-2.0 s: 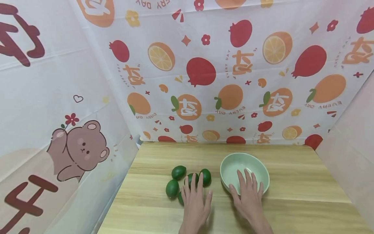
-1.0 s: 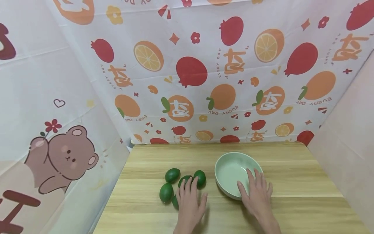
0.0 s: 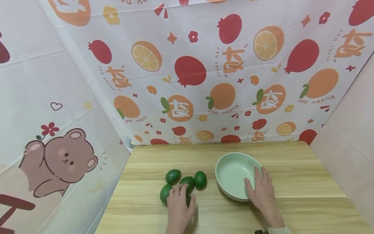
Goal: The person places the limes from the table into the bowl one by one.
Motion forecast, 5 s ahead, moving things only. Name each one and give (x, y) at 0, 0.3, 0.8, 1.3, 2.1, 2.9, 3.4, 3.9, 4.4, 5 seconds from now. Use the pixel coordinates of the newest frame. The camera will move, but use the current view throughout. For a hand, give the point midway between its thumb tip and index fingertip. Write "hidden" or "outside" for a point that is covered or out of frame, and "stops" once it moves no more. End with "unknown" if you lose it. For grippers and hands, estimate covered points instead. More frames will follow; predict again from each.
green lime: (185, 200) (185, 200) (185, 201) (186, 204) (190, 206) (198, 198) (203, 187) (210, 181) (222, 174) (227, 170)
left hand: (182, 192) (180, 196) (178, 202) (178, 205) (183, 208) (191, 198) (196, 187) (204, 180) (216, 174) (221, 170)
right hand: (242, 173) (246, 173) (251, 171) stops

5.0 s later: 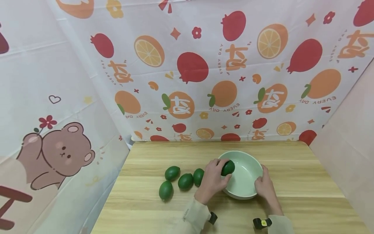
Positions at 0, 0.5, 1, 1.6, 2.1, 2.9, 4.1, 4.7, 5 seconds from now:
green lime: (227, 168) (234, 171) (235, 173) (235, 176) (235, 178) (234, 180) stops
left hand: (221, 168) (227, 171) (228, 173) (229, 176) (228, 178) (228, 179) (217, 164) (200, 163) (196, 166)

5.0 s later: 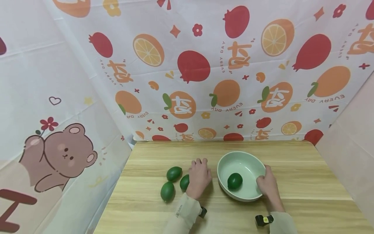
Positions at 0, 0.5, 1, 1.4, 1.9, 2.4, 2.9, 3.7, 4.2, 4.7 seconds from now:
green lime: hidden hidden hidden hidden (210, 180) (209, 179) (208, 166) (220, 162) (227, 166) (228, 168)
left hand: (198, 167) (197, 170) (199, 173) (202, 176) (205, 181) (202, 179) (202, 166) (214, 162) (221, 167) (222, 169)

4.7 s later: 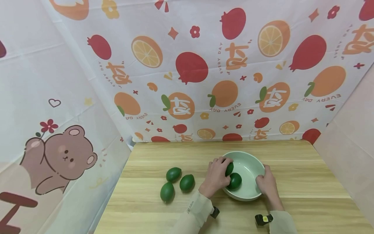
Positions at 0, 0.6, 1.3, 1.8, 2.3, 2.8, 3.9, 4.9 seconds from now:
green lime: (227, 168) (228, 170) (229, 173) stops
left hand: (221, 169) (221, 172) (222, 175) (221, 176) (220, 177) (222, 170) (196, 167) (184, 173)

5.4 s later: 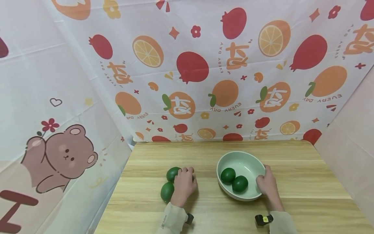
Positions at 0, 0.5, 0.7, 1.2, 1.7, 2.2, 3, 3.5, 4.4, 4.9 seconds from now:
green lime: hidden (192, 180) (193, 181) (194, 182) (194, 180) (196, 174) (205, 170) (218, 170) (241, 177) (251, 182)
left hand: (184, 176) (187, 181) (188, 182) (188, 183) (188, 180) (190, 174) (200, 168) (213, 167) (237, 176) (246, 181)
right hand: (253, 172) (254, 172) (253, 172) (253, 172) (253, 172) (253, 171) (252, 165) stops

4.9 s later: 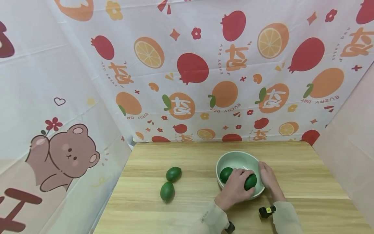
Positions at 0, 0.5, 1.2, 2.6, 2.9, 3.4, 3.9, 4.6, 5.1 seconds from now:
left hand: (245, 181) (245, 184) (245, 185) (242, 183) (239, 179) (227, 173) (210, 173) (184, 178) (167, 182)

